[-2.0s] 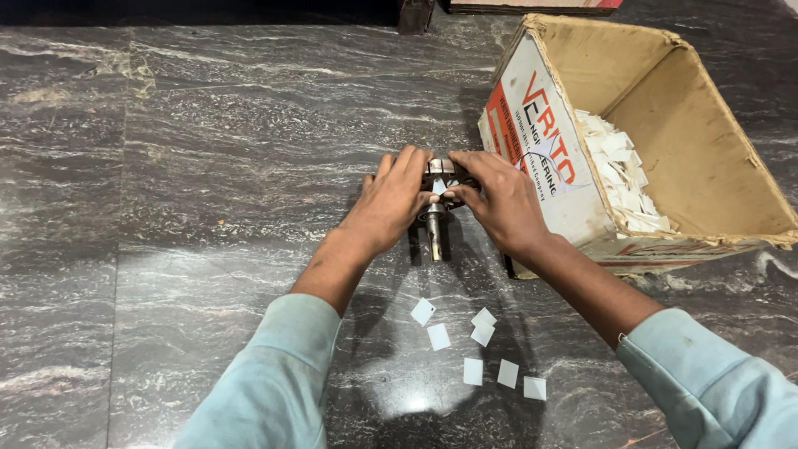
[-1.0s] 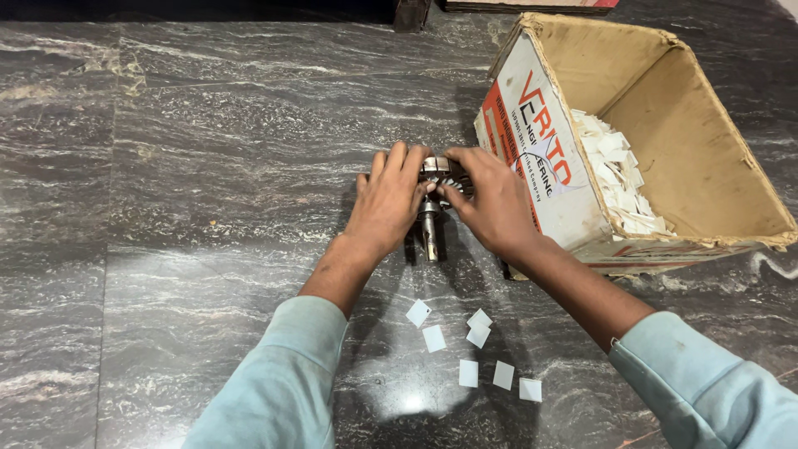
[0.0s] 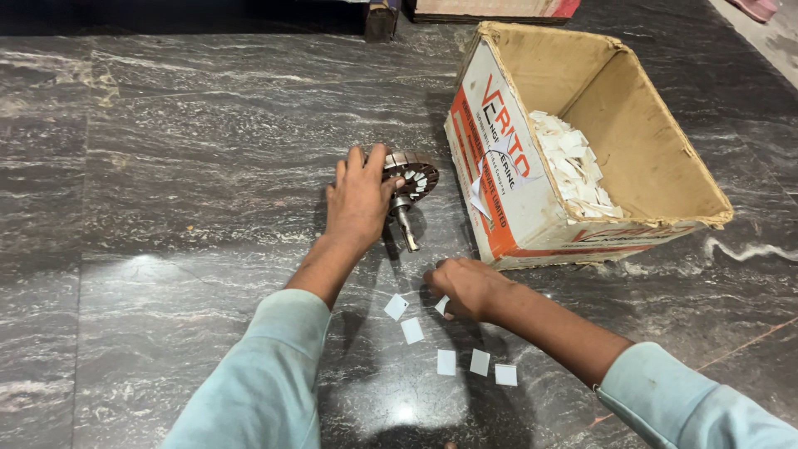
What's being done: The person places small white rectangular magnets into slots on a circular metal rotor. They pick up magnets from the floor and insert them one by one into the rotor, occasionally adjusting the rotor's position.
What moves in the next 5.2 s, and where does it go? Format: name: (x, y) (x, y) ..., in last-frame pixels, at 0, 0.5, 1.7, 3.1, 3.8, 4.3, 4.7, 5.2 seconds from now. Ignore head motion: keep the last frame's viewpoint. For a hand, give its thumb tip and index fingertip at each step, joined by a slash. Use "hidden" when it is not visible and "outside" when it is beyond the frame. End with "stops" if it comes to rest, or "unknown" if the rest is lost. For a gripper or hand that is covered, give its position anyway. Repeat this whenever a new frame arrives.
round metal rotor with shaft: (401, 182) (402, 182) (412, 182) (437, 189) stops
small white rectangular magnet: (506, 374) (506, 374) (456, 287) (438, 162) (425, 164) (434, 167) (426, 173) (429, 188)
left hand: (402, 181)/(383, 154) (402, 183)/(384, 155) (413, 182)/(404, 154) (429, 170)/(429, 155) (416, 164)/(419, 159) (422, 169)/(426, 157) (416, 167)/(412, 167) (421, 182)/(416, 182)
right hand: (447, 312)/(436, 288) (443, 322)/(436, 286) (469, 295)/(463, 286) (445, 171)/(442, 162) (441, 173)/(433, 165) (448, 170)/(442, 158) (436, 182)/(431, 165) (438, 195)/(437, 183)

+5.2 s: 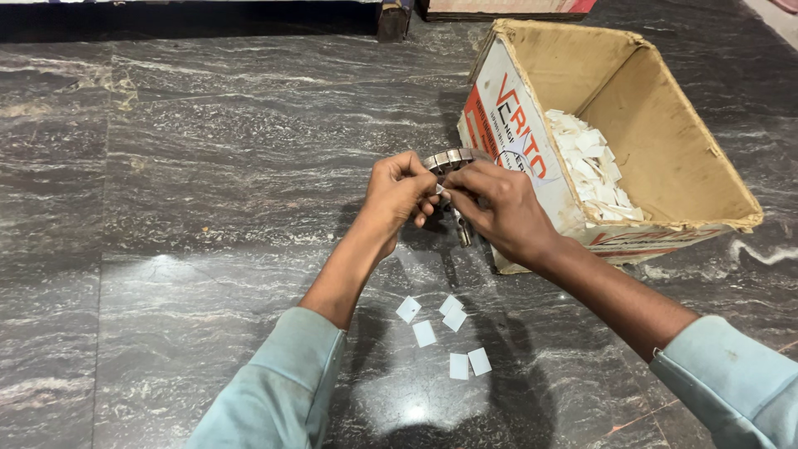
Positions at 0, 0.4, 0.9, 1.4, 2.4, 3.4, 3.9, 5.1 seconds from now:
round metal rotor with shaft: (453, 185) (453, 185) (448, 183) (449, 186) (423, 202) stops
small white rectangular magnet: (441, 190) (448, 178) (462, 172) (450, 188) (432, 206) (434, 191) stops
left hand: (433, 182)/(428, 183) (448, 170)/(446, 171) (437, 170)/(432, 155) (434, 193)/(429, 179) (427, 198)/(420, 178) (425, 194)/(430, 173) (433, 193)/(438, 173) (424, 196)/(434, 174)
right hand: (451, 195)/(450, 184) (457, 177)/(449, 173) (464, 174)/(462, 172) (459, 195)/(460, 191) (438, 207)/(438, 205) (438, 191)/(440, 196) (446, 188)/(449, 191) (444, 195)/(447, 200)

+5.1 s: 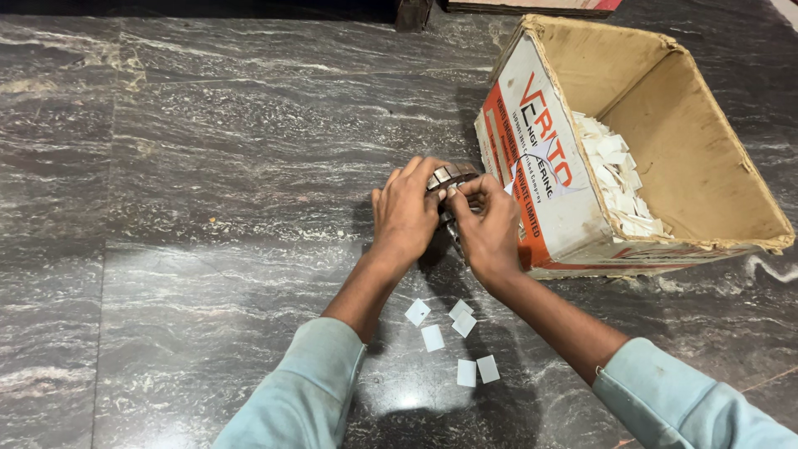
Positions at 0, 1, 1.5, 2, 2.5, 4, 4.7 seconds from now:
left hand: (435, 194)/(446, 171) (432, 201)/(437, 178) (431, 201)/(440, 175) (435, 197)/(444, 177) (439, 234)/(433, 173) (448, 212)/(435, 183) (420, 174)/(419, 186)
right hand: (455, 194)/(458, 199) (448, 197)/(450, 199) (447, 193)/(447, 199) (439, 207)/(457, 194) (449, 215)/(452, 158) (458, 204)/(458, 172) (442, 194)/(443, 151)

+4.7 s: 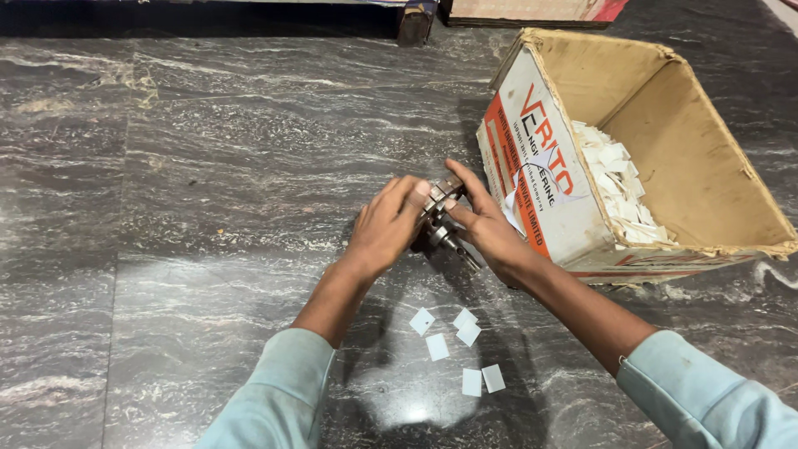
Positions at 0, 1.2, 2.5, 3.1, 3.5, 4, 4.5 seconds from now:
left hand: (423, 184)/(423, 196) (424, 191)/(427, 198) (419, 191)/(420, 196) (458, 215)/(432, 191) (438, 210)/(433, 184) (438, 221)/(420, 198) (439, 224)/(421, 210)
right hand: (445, 204)/(446, 161) (445, 209)/(441, 167) (445, 206)/(437, 167) (452, 198)/(447, 163) (463, 198)/(454, 170) (444, 217)/(434, 182) (455, 223)/(450, 192)

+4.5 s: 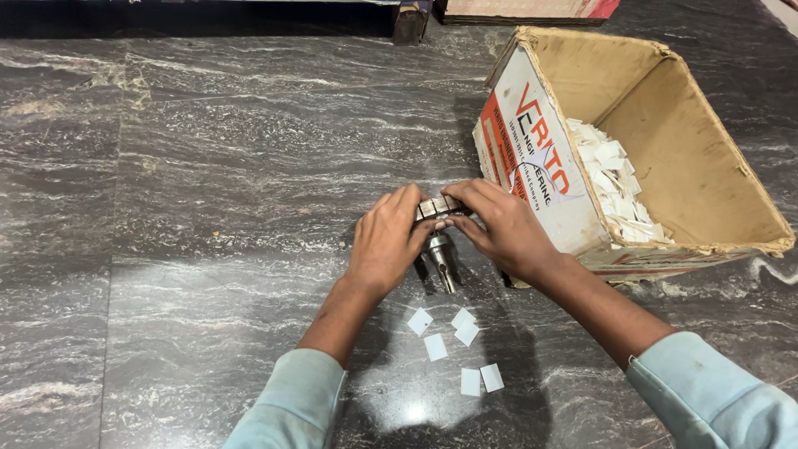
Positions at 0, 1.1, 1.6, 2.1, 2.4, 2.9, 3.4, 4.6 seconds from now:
small white rectangular magnet: (463, 319) (463, 319) (463, 319) (463, 319) (463, 319) (463, 319) hidden (454, 182)
small white rectangular magnet: (466, 333) (466, 333) (466, 333) (466, 333) (466, 333) (466, 333) (455, 310) (453, 293)
left hand: (436, 223)/(418, 209) (427, 248)/(429, 227) (429, 253)/(424, 229) (440, 247)/(425, 219) (438, 250)/(419, 228) (432, 237)/(420, 226) (434, 245)/(419, 219) (438, 184)/(438, 177)
right hand: (452, 222)/(447, 191) (464, 246)/(469, 229) (462, 240)/(468, 214) (465, 236)/(465, 217) (466, 237)/(465, 217) (462, 264)/(484, 228) (464, 312)/(457, 291) (462, 195)/(455, 179)

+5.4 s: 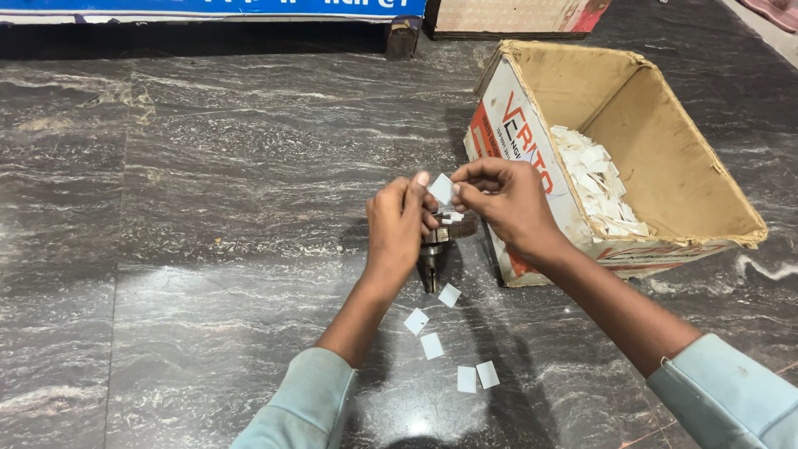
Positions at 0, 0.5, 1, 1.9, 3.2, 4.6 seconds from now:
left hand: (425, 173)/(431, 202) (421, 164)/(440, 205) (425, 170)/(439, 172) (434, 187)/(436, 174) (429, 200)/(433, 196) (451, 197)/(443, 198)
right hand: (457, 188)/(452, 182) (460, 188)/(458, 175) (445, 180)/(442, 175) (459, 184)/(453, 172) (450, 221)/(443, 194) (456, 201)/(446, 196)

